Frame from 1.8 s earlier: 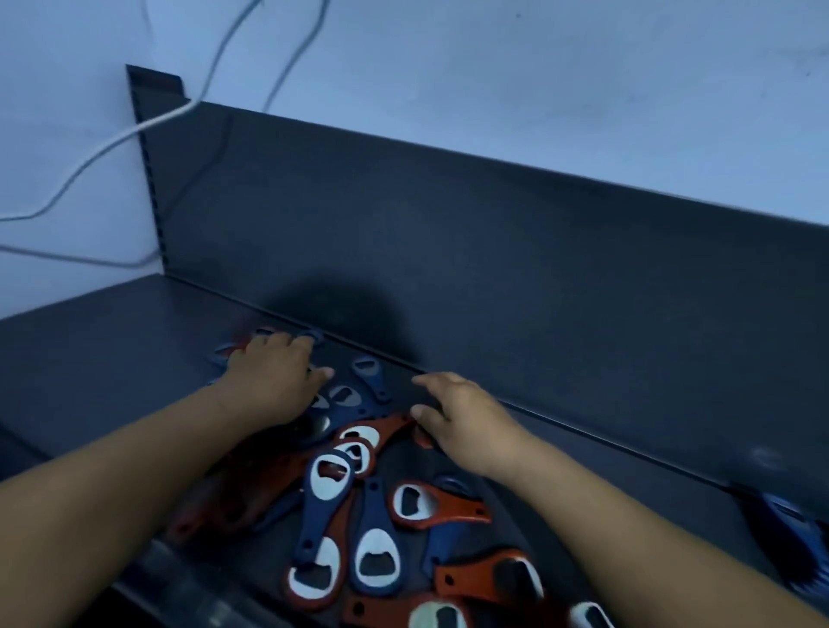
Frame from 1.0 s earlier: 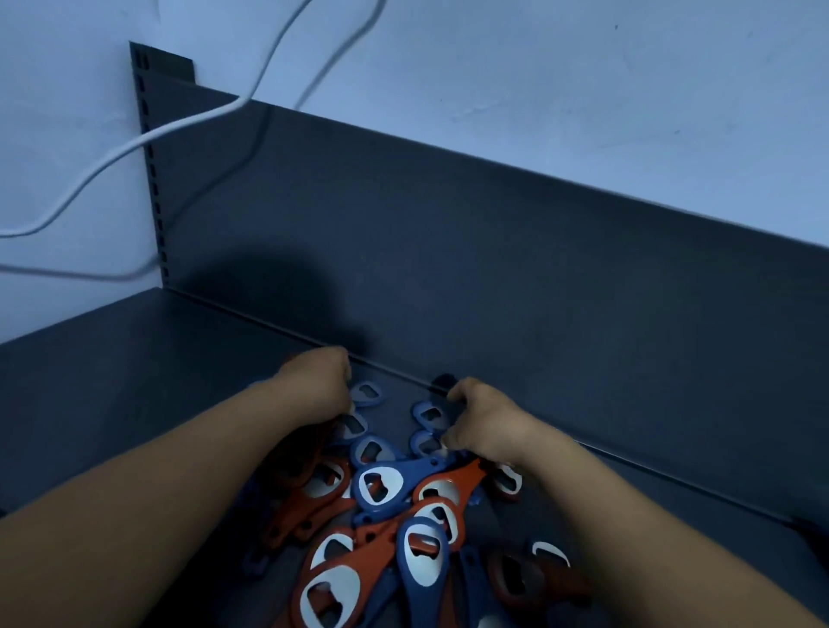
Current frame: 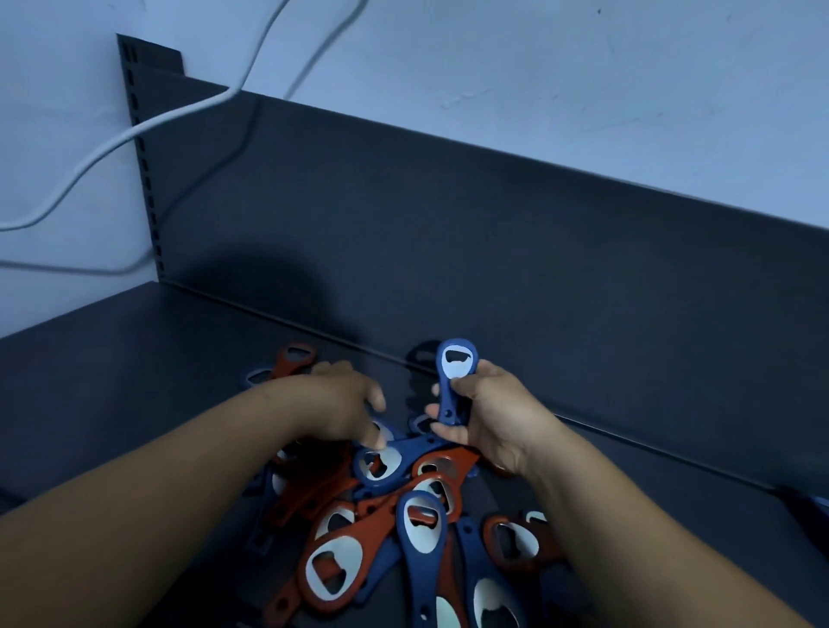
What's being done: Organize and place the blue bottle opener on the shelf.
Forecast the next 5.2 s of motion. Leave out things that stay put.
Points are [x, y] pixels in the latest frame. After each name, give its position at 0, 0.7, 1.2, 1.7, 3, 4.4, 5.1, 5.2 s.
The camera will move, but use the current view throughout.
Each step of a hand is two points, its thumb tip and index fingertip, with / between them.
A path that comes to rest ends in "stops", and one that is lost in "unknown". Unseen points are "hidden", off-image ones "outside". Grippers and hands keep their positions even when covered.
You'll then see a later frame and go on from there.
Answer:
stack of blue bottle openers: [455, 375] [452, 380] [473, 390] [478, 412] [610, 459] [700, 492] [698, 503] [705, 514]
left hand: [389, 441]/[385, 409] [435, 365]/[430, 357] [386, 448]/[391, 435] [464, 369]/[444, 349] [588, 460]/[561, 420] [640, 480]/[644, 467] [688, 524]/[668, 503] [697, 531]/[685, 487]
right hand: [449, 379]/[437, 366] [432, 382]/[427, 381] [472, 381]/[461, 392] [461, 415]/[459, 403] [581, 455]/[576, 434] [677, 473]/[654, 466] [683, 538]/[692, 498] [691, 541]/[707, 496]

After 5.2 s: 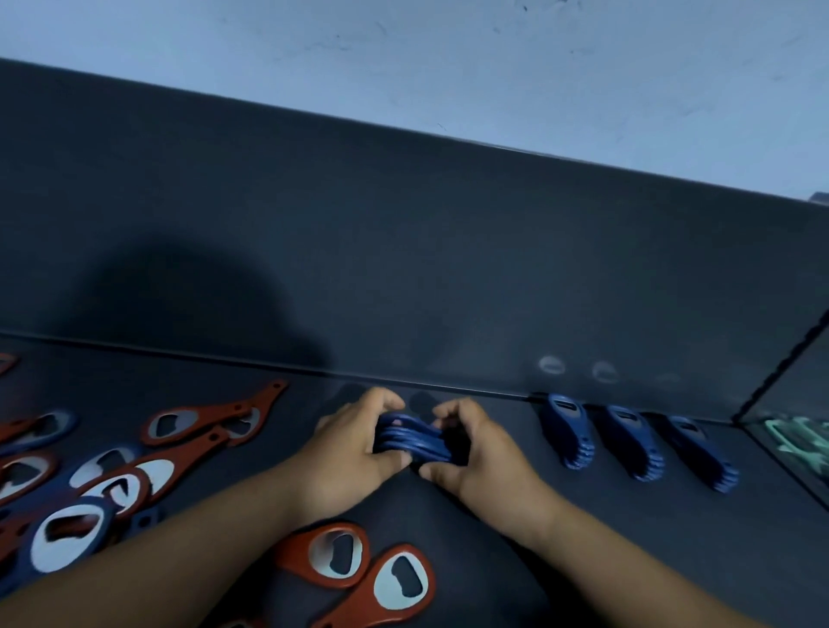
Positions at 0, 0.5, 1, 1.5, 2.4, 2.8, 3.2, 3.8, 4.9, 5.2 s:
stack of blue bottle openers: [414, 436] [415, 431] [411, 427] [411, 426] [449, 420] [494, 436] [497, 415] [495, 427] [494, 414] [498, 414]
left hand: [414, 454]/[412, 415] [407, 439]/[423, 393] [404, 420]/[403, 395] [400, 418]/[403, 407] [436, 391]/[439, 380] [497, 402]/[495, 392] [515, 447]/[515, 386] [522, 445]/[528, 397] [516, 454]/[500, 423] [513, 457]/[489, 421]
right hand: [418, 465]/[429, 418] [426, 453]/[414, 415] [428, 444]/[412, 413] [421, 445]/[414, 387] [453, 405]/[448, 396] [505, 401]/[494, 386] [511, 381]/[505, 378] [509, 391]/[509, 393] [521, 459]/[513, 400] [526, 443]/[520, 379]

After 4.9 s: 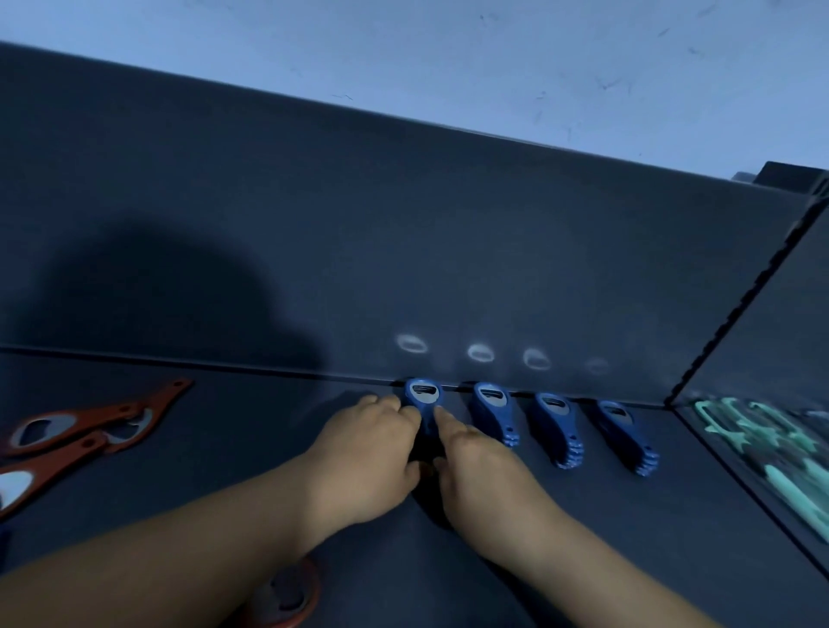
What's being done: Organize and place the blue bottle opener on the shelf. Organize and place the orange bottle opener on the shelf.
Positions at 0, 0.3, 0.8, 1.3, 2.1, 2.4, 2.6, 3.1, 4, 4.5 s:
left hand: [431, 448]/[418, 415] [424, 451]/[405, 414] [176, 422]/[159, 395] outside outside outside outside outside outside outside
right hand: [434, 452]/[431, 390] [435, 436]/[434, 368] [177, 481]/[182, 404] outside outside outside outside [10, 547]/[50, 473] outside outside

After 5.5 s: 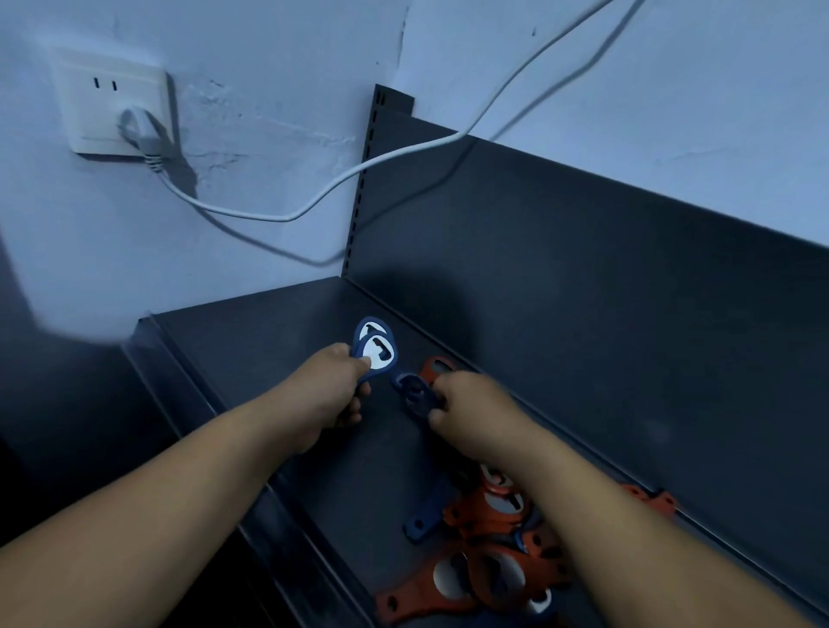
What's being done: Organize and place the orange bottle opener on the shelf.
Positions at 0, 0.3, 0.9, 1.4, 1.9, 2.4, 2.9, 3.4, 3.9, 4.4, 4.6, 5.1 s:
stack of blue bottle openers: [373, 348] [402, 357] [373, 348] [505, 379] outside outside outside outside outside outside outside outside
left hand: [367, 355]/[375, 365] [394, 340]/[407, 367] [370, 347]/[379, 361] [513, 385]/[503, 386] outside outside outside outside outside outside outside outside
right hand: [429, 406]/[441, 409] [400, 374]/[410, 366] [443, 397]/[446, 406] [490, 426]/[513, 425] outside outside outside outside outside outside outside outside

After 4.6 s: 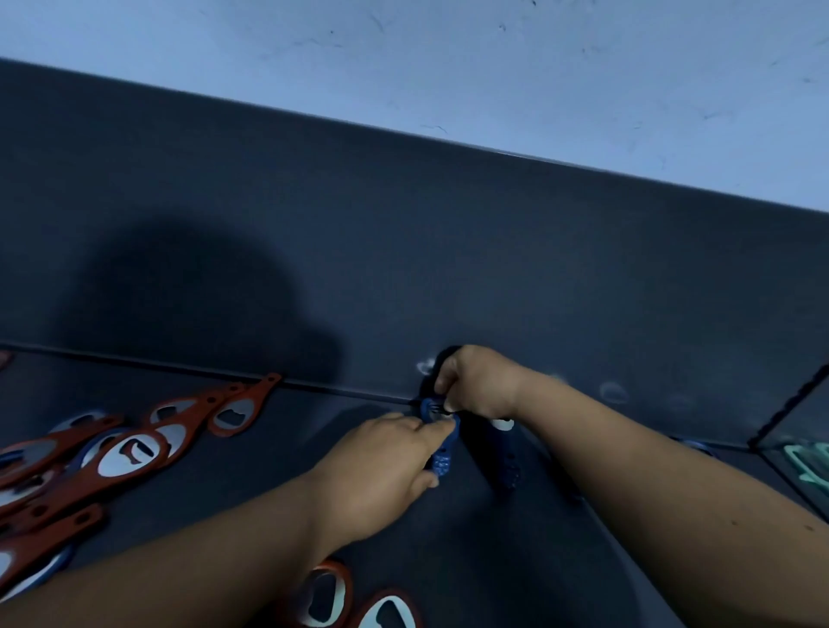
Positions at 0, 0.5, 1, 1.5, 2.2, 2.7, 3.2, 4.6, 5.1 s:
stack of blue bottle openers: hidden hidden hidden [119, 460] [123, 454] [67, 397] [138, 436] [209, 504] [204, 562]
left hand: [446, 458]/[463, 394] [336, 422]/[340, 357] [75, 476]/[42, 418] outside [5, 426]/outside [33, 442]/[14, 429] outside outside [175, 552]/[163, 559]
right hand: [446, 407]/[435, 389] [390, 391]/[377, 377] [166, 443]/[147, 400] [157, 458]/[143, 451] [157, 447]/[143, 433] [84, 379]/[78, 387] [156, 412]/[145, 402] [257, 446]/[225, 447] [200, 505]/[196, 503]

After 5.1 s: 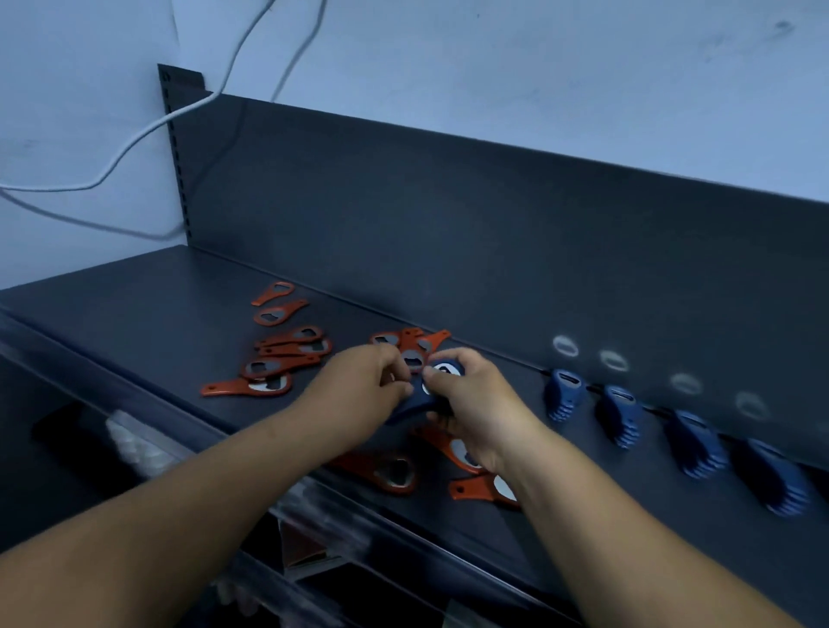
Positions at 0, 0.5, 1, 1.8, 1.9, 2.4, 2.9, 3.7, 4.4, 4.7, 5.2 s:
stack of blue bottle openers: [427, 388] [625, 456] [683, 521] [571, 368] [542, 361] [512, 367] [511, 372] [512, 360] stops
orange bottle opener: [278, 313] [278, 313] [278, 313] [278, 313] [278, 313] [278, 313] [278, 313] [278, 313] [303, 295] [307, 288] [273, 289]
orange bottle opener: hidden [415, 354] [415, 354] [415, 354] [415, 354] [415, 354] [415, 354] [393, 359] [358, 294] [329, 294] [275, 287]
orange bottle opener: hidden [379, 349] [379, 349] [379, 349] [379, 349] [379, 349] [379, 349] [379, 349] [379, 349] [379, 349] [363, 358]
left hand: [410, 383]/[407, 382] [597, 450]/[585, 451] [664, 518]/[656, 486] [567, 393]/[552, 388] [529, 404]/[530, 342] [495, 379]/[511, 373] [500, 380]/[528, 356] [305, 309]/[280, 284] [293, 297]/[312, 290] [307, 275]/[322, 276] [259, 287]/[276, 283]
right hand: [425, 363]/[422, 363] [631, 464]/[614, 453] [692, 517]/[689, 521] [592, 362]/[586, 356] [564, 347]/[557, 345] [519, 353]/[515, 349] [520, 358]/[521, 354] [381, 351]/[376, 320] [372, 297]/[373, 289] [344, 285]/[349, 276] [349, 352]/[347, 332]

